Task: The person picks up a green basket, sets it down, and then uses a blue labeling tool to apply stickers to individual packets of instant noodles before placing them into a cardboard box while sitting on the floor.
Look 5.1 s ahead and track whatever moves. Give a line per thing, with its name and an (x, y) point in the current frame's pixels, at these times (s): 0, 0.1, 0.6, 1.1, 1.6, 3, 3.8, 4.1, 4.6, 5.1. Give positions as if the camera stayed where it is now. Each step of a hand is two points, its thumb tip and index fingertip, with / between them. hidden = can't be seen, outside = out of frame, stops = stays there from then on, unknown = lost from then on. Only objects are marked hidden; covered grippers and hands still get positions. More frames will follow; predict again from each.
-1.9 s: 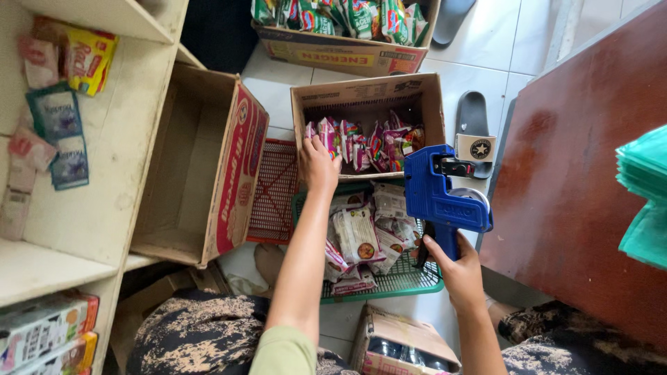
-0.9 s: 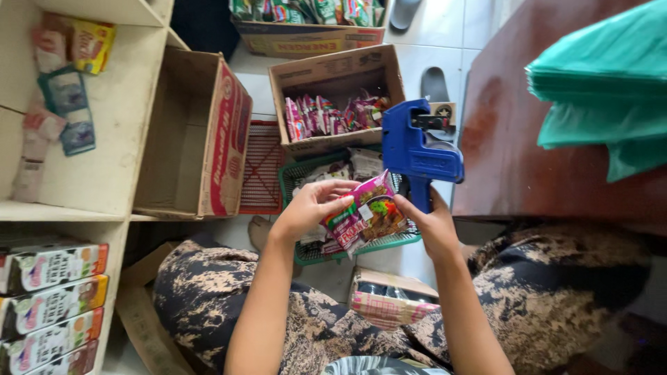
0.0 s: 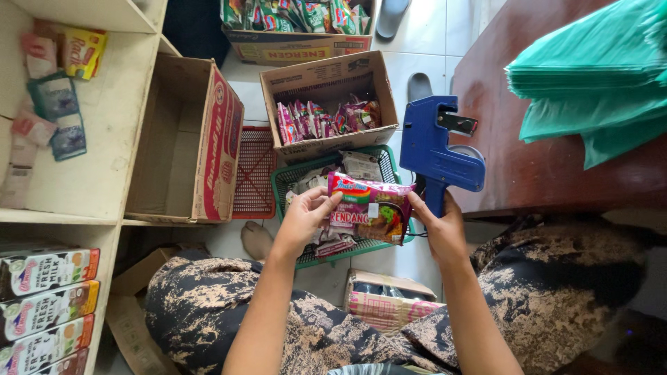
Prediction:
blue price labeling gun: (438, 149) (443, 151) (439, 151) (364, 184) (410, 165) (393, 145) (408, 149) (408, 150) (433, 149) (366, 189)
pink instant noodle packet: (369, 208) (372, 209) (354, 191) (314, 165) (324, 175) (393, 222) stops
pink instant noodle packet: hidden hidden hidden (283, 123) (283, 123) (291, 117) (351, 214) (359, 214) (361, 179) (317, 165)
left hand: (336, 195)/(343, 197) (338, 196)/(344, 198) (319, 179)/(329, 177) (290, 168)/(297, 165) (310, 183)/(312, 184) (296, 131)/(287, 111) (340, 203)/(332, 178) (349, 200)/(345, 175) (337, 193)/(330, 176) (301, 164)/(295, 159)
right hand: (415, 196)/(418, 187) (418, 196)/(420, 189) (416, 198)/(422, 193) (366, 229)/(369, 227) (401, 213)/(406, 201) (387, 181)/(389, 177) (388, 197)/(395, 188) (384, 210)/(392, 187) (392, 195)/(404, 181) (367, 232)/(369, 223)

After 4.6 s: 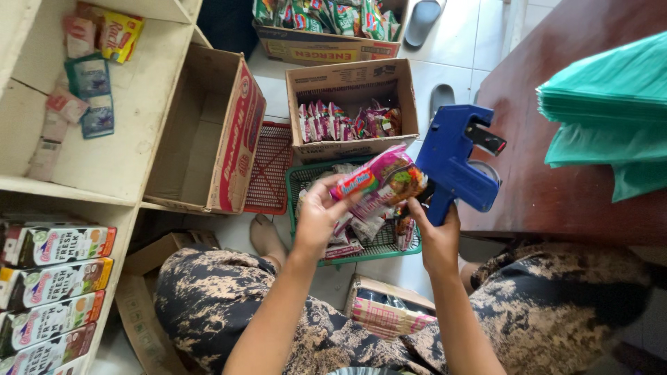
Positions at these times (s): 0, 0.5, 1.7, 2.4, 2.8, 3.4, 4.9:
blue price labeling gun: (456, 161) (387, 194) (436, 130) (444, 114) (447, 117) (405, 154) (369, 191)
pink instant noodle packet: (380, 184) (339, 166) (380, 231) (380, 231) (380, 231) hidden hidden
pink instant noodle packet: hidden hidden (390, 120) (380, 128) (358, 135) (367, 226) (324, 153)
left hand: (357, 196)/(352, 179) (324, 164)/(318, 158) (340, 150)/(336, 142) (373, 123)/(364, 125) (329, 121)/(323, 126) (369, 184)/(370, 186) (300, 151)/(303, 142)
right hand: (411, 203)/(424, 190) (384, 238)/(387, 229) (426, 162)/(419, 163) (438, 143)/(428, 144) (430, 149)/(426, 147) (391, 211)/(401, 192) (377, 231)/(384, 231)

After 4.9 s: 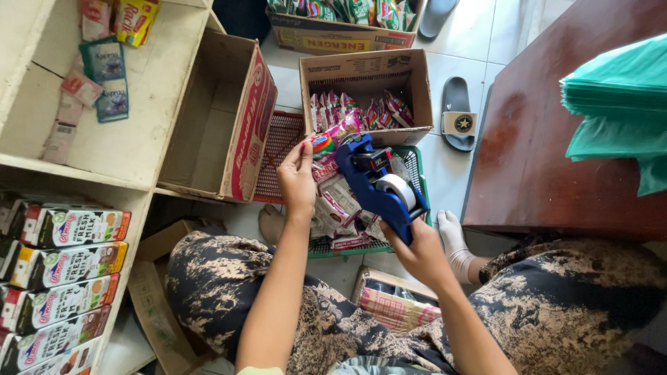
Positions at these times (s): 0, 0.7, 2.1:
blue price labeling gun: (377, 185) (444, 148) (437, 98)
pink instant noodle packet: (333, 146) (375, 217) (375, 217)
pink instant noodle packet: (315, 111) (315, 111) (323, 88)
left hand: (309, 143)/(313, 134) (338, 174)/(335, 163) (339, 99)/(316, 74)
right hand: (384, 225)/(391, 225) (432, 185)/(431, 182) (420, 133)/(419, 132)

